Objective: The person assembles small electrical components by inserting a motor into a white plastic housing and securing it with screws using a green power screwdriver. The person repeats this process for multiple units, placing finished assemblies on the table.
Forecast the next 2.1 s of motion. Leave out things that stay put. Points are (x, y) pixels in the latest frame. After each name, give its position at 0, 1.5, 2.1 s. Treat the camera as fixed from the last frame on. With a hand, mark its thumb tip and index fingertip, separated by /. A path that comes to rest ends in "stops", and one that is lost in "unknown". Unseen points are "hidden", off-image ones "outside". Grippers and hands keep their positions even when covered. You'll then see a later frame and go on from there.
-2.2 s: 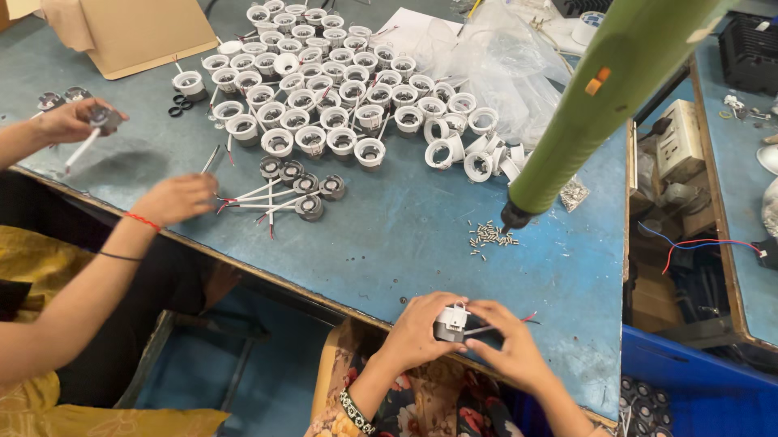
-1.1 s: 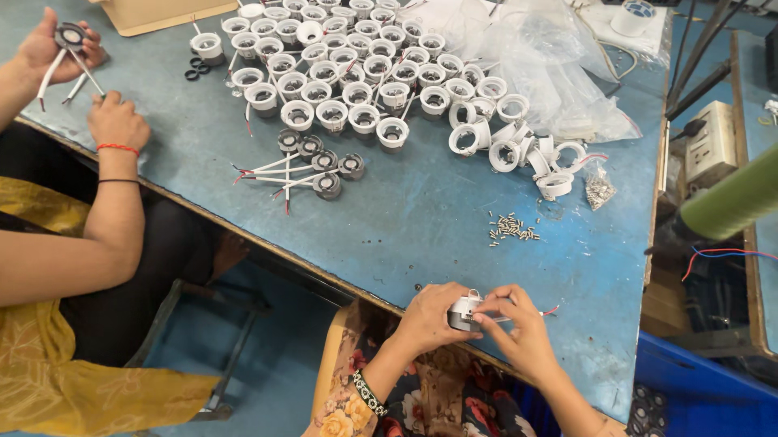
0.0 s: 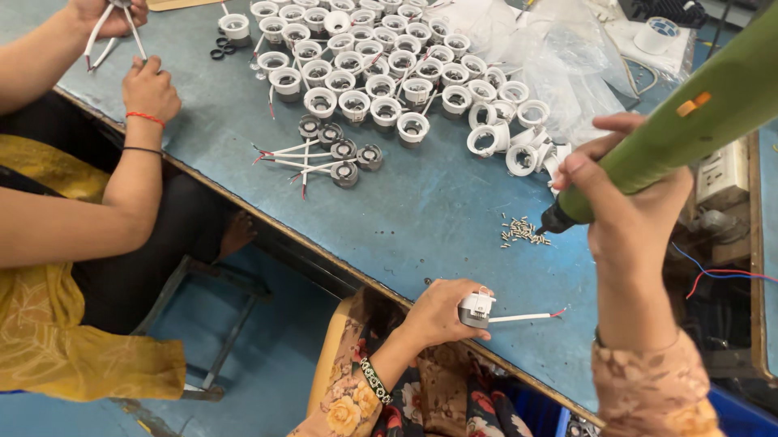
green power screwdriver: (675, 127) (639, 303) (617, 302)
left hand: (490, 339)/(488, 297) (488, 325)/(488, 291) (490, 320)/(489, 287)
right hand: (573, 162)/(606, 121) (592, 296)/(593, 283) (569, 292)/(582, 271)

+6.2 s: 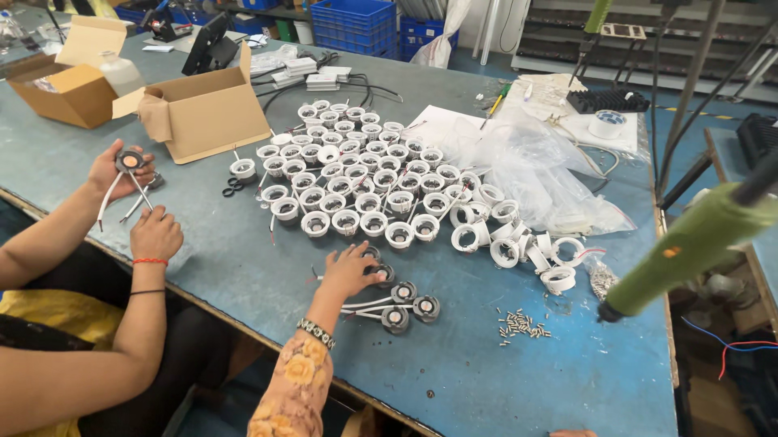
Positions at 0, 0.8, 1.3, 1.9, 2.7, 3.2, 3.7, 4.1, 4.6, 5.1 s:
grey motor with white wire: (425, 308) (444, 345) (492, 394) (492, 394) (492, 394) (492, 394) (492, 394) (492, 394) (484, 389) (484, 390)
white plastic ring housing: (464, 238) (464, 238) (464, 238) (470, 299) (487, 315) (469, 322) (453, 320) (484, 377) (488, 382) (489, 386)
left hand: (382, 281)/(375, 267) (447, 370)/(447, 341) (478, 298)/(472, 275) (480, 309)/(481, 281) (474, 335)/(498, 329) (473, 344)/(475, 313) (464, 344)/(454, 296) (493, 404)/(484, 348) (497, 413)/(492, 354) (496, 416)/(493, 358)
right hand: (549, 426)/(563, 422) (535, 433)/(549, 428) outside/(552, 435) outside/(554, 436) (521, 417)/(526, 405) (547, 430)/(551, 417) outside outside outside (508, 401)/(515, 363)

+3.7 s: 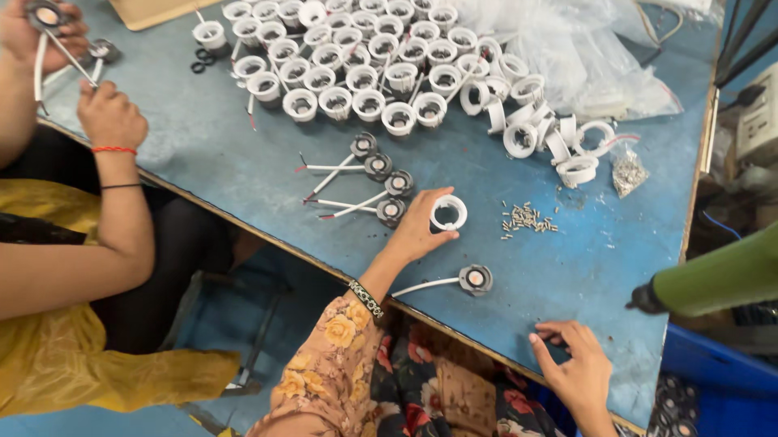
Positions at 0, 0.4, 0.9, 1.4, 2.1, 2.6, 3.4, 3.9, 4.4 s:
grey motor with white wire: (475, 279) (475, 279) (469, 280) (470, 281) (471, 283) (473, 282) (455, 290) (469, 305) (470, 311)
white plastic ring housing: (447, 214) (470, 270) (474, 275) (474, 278) (475, 280) (477, 279) (470, 292) stops
left hand: (455, 237)/(449, 189) (475, 296)/(474, 243) (478, 303)/(481, 249) (476, 306)/(482, 254) (478, 304)/(481, 254) (479, 304)/(477, 253) (477, 325)/(459, 261) (459, 318)/(460, 275) (457, 312)/(460, 273)
right hand: (533, 336)/(541, 327) (531, 337)/(538, 329) (530, 337)/(536, 327) (491, 293)/(505, 258) (492, 278)/(488, 258) (492, 280)/(488, 258) (468, 320)/(481, 278) (466, 321)/(480, 280) (474, 318)/(479, 277)

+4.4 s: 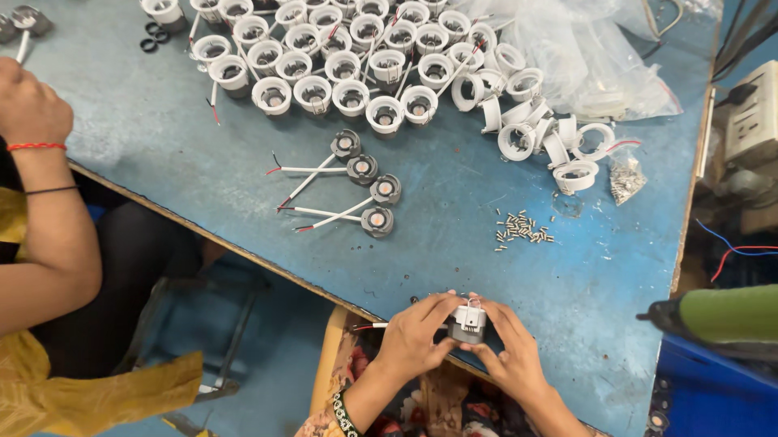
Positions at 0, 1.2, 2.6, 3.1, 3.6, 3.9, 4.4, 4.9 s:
green power screwdriver: (727, 316) (727, 316) (727, 316) (727, 316) (727, 316) (727, 316) (744, 337) (650, 340)
left hand: (456, 339)/(460, 300) (483, 352)/(471, 308) (484, 350)/(470, 303) (481, 344)/(472, 302) (484, 344)/(473, 300) (488, 352)/(478, 295) (481, 343)/(481, 303) (483, 342)/(482, 302)
right hand: (472, 343)/(478, 301) (501, 258)/(505, 252) (498, 261)/(501, 256) (481, 324)/(479, 317) (480, 315)/(488, 297) (551, 304)/(547, 288) (713, 361)/(715, 305) (707, 423)/(587, 318)

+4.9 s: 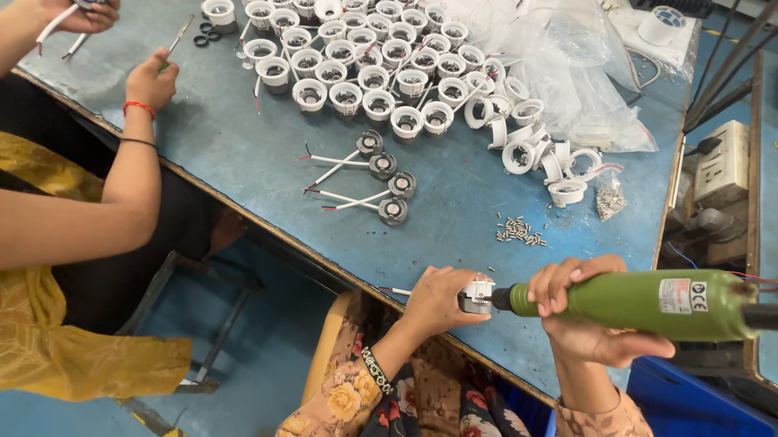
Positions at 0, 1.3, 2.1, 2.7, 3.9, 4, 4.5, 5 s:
green power screwdriver: (632, 303) (584, 260) (676, 290) (665, 251) stops
grey motor with white wire: (475, 305) (475, 300) (480, 308) (492, 316) (478, 322) stops
white plastic ring housing: (480, 290) (480, 286) (482, 293) (495, 300) (478, 307) stops
left hand: (486, 317)/(488, 283) (486, 311)/(484, 275) (486, 322)/(482, 275) (488, 334)/(487, 288) stops
right hand: (675, 358)/(582, 284) (648, 335)/(561, 275) (621, 320)/(609, 274) (496, 328)/(515, 292) (494, 272)/(496, 263) (493, 272)/(495, 266) (495, 317)/(495, 309) (486, 310)/(493, 289)

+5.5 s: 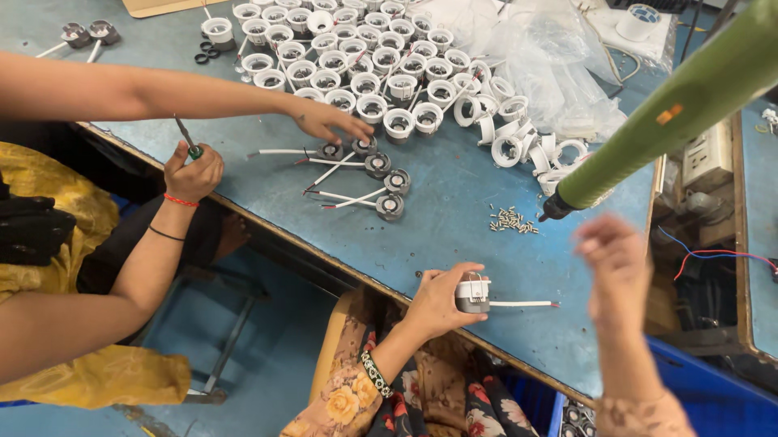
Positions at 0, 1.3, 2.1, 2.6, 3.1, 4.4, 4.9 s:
green power screwdriver: (663, 121) (608, 279) (577, 258) (591, 270) (616, 269) (620, 148) (620, 148)
grey motor with white wire: (473, 305) (471, 300) (471, 297) (472, 301) (469, 313) (420, 144) (437, 125)
white plastic ring housing: (473, 289) (476, 286) (474, 283) (477, 287) (473, 299) (421, 137) (437, 120)
left hand: (483, 321)/(481, 272) (484, 314)/(485, 278) (485, 312)/(480, 277) (487, 318)/(482, 284) (482, 333)/(482, 291) (419, 153)/(424, 142) (415, 151)/(411, 127)
right hand: (573, 243)/(595, 218) (557, 278)/(571, 272) (538, 272)/(552, 263) (536, 286)/(547, 273) (546, 270)/(564, 258) unknown

